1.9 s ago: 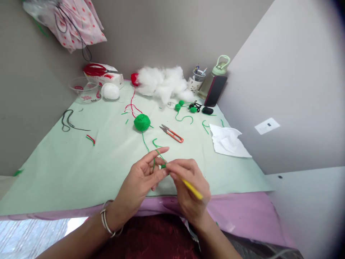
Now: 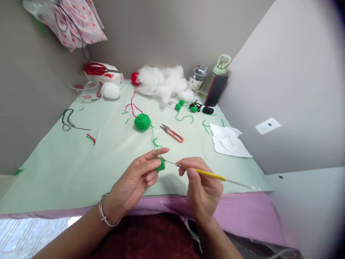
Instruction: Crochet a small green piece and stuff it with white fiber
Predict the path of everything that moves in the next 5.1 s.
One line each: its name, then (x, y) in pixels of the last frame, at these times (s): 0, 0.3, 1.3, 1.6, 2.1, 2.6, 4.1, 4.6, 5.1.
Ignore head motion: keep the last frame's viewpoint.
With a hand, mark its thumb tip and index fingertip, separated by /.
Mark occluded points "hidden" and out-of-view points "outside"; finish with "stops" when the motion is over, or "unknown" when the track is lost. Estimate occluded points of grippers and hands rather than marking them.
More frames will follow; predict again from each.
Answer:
yellow-handled crochet hook: (208, 174) (201, 163) (199, 180) (208, 175) (201, 161) (208, 175) (192, 193) (182, 194) (198, 166)
small green crochet piece: (161, 165) (169, 168) (166, 166) (161, 165) (165, 169) (163, 165) (168, 172) (168, 171) (168, 170)
left hand: (166, 160)/(170, 151) (169, 165)/(173, 153) (173, 167)/(170, 148) (167, 161)/(170, 151) (167, 167)/(169, 154) (168, 164)/(169, 152) (170, 165)/(171, 152) stops
right hand: (186, 166)/(177, 164) (185, 161)/(176, 161) (176, 169)/(169, 165) (185, 168)/(178, 165) (189, 161)/(180, 164) (186, 168)/(178, 166) (177, 174)/(169, 168) (171, 173)/(163, 165) (182, 161)/(174, 162)

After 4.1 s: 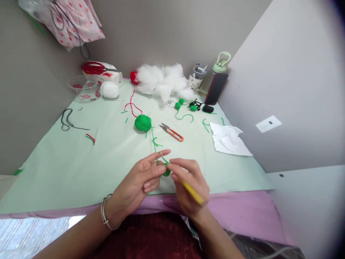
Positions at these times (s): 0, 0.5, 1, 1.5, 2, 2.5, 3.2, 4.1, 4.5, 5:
yellow-handled crochet hook: (191, 191) (181, 193) (198, 164) (178, 198) (197, 172) (193, 169) (194, 193) (195, 168) (201, 164) (202, 162)
small green crochet piece: (167, 171) (167, 170) (167, 168) (160, 166) (165, 165) (166, 170) (164, 168) (166, 169) (160, 167) (163, 170)
left hand: (169, 163)/(170, 151) (170, 162)/(169, 146) (170, 165)/(172, 151) (169, 165)/(164, 145) (171, 165)/(168, 146) (169, 166)/(170, 151) (167, 162)/(169, 152) (172, 165)/(170, 149) (165, 164)/(168, 149) (169, 166)/(171, 147)
right hand: (176, 173)/(167, 167) (170, 172)/(161, 164) (181, 159)/(173, 160) (169, 178)/(160, 169) (175, 166)/(168, 162) (177, 164)/(171, 162) (176, 175)/(168, 167) (177, 164)/(170, 163) (188, 161)/(180, 162) (189, 161)/(182, 162)

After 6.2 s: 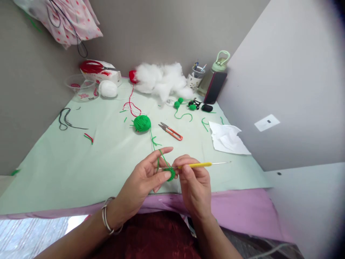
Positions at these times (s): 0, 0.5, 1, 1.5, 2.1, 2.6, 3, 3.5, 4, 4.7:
yellow-handled crochet hook: (197, 165) (198, 164) (208, 172) (207, 187) (193, 202) (202, 171) (213, 172) (202, 159) (198, 191) (209, 165)
small green crochet piece: (170, 174) (168, 173) (166, 170) (171, 171) (166, 168) (168, 169) (163, 164) (166, 167) (168, 169) (163, 163)
left hand: (175, 170)/(174, 149) (172, 168)/(172, 148) (171, 165)/(168, 147) (175, 169)/(164, 142) (172, 168)/(156, 138) (174, 165)/(165, 142) (168, 160)/(170, 148) (168, 164)/(168, 148) (170, 163)/(171, 150) (166, 159)/(170, 148)
right hand: (184, 164)/(178, 166) (188, 162)/(181, 163) (191, 166)/(184, 166) (188, 173)/(180, 170) (175, 180)/(166, 172) (183, 165)/(175, 164) (189, 165)/(182, 162) (191, 158)/(182, 161) (180, 174)/(171, 167) (190, 161)/(181, 160)

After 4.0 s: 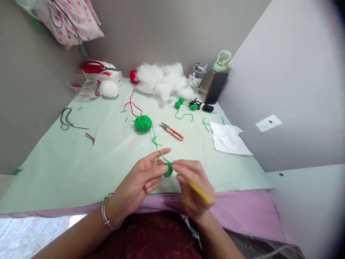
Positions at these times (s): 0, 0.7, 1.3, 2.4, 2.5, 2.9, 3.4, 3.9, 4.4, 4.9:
yellow-handled crochet hook: (199, 191) (210, 165) (203, 160) (197, 178) (173, 201) (187, 158) (166, 169) (136, 170) (138, 170) (135, 174)
small green crochet piece: (168, 169) (163, 163) (166, 167) (164, 166) (161, 164) (151, 168) (118, 188) (124, 181) (125, 180) (122, 192)
left hand: (171, 163)/(171, 149) (166, 159)/(170, 148) (169, 162)/(170, 150) (171, 164)/(165, 142) (168, 161)/(166, 144) (156, 163)/(157, 144) (118, 184)/(133, 157) (126, 181)/(133, 165) (126, 180)/(133, 167) (127, 182)/(133, 173)
right hand: (181, 174)/(171, 167) (190, 160)/(182, 159) (190, 158)/(180, 161) (175, 168)/(165, 164) (168, 177)/(158, 171) (174, 157)/(165, 160) (153, 168)/(145, 173) (118, 175)/(118, 178) (121, 174)/(117, 176) (117, 179)/(115, 180)

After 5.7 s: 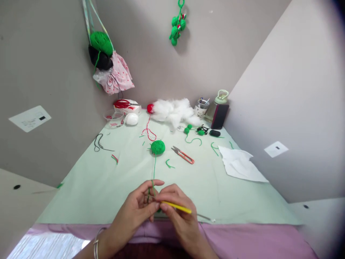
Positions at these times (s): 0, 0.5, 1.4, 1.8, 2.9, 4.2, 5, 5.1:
yellow-handled crochet hook: (178, 207) (200, 196) (194, 210) (196, 187) (179, 210) (193, 178) (196, 187) (190, 186)
small green crochet piece: (158, 209) (173, 196) (161, 185) (161, 189) (159, 181) (161, 186) (159, 187) (163, 190)
left hand: (163, 199)/(162, 185) (178, 199)/(176, 174) (165, 186)/(163, 172) (164, 183)/(165, 169) (166, 179)/(164, 166) (162, 183)/(164, 169) (162, 181)/(164, 165) (163, 184)/(165, 167)
right hand: (160, 202)/(154, 198) (182, 192)/(175, 191) (175, 195)/(164, 192) (179, 185)/(171, 186) (170, 192)/(161, 185) (182, 178)/(173, 181) (179, 184)/(171, 184) (176, 184)/(168, 185)

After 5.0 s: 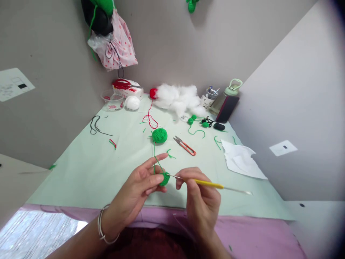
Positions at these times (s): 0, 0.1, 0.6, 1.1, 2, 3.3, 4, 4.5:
yellow-handled crochet hook: (208, 183) (200, 182) (203, 182) (206, 189) (196, 208) (200, 170) (210, 183) (204, 194)
left hand: (168, 173)/(169, 156) (170, 177)/(171, 158) (170, 180)/(171, 161) (167, 172)/(170, 163) (169, 177)/(167, 157) (172, 176)/(173, 163) (169, 174)/(170, 158) (171, 173)/(174, 162)
right hand: (187, 178)/(178, 178) (183, 178)/(174, 178) (185, 179)/(177, 179) (183, 180)/(175, 176) (177, 188)/(168, 182) (190, 170)/(180, 174) (190, 178)/(182, 177) (185, 184)/(178, 177)

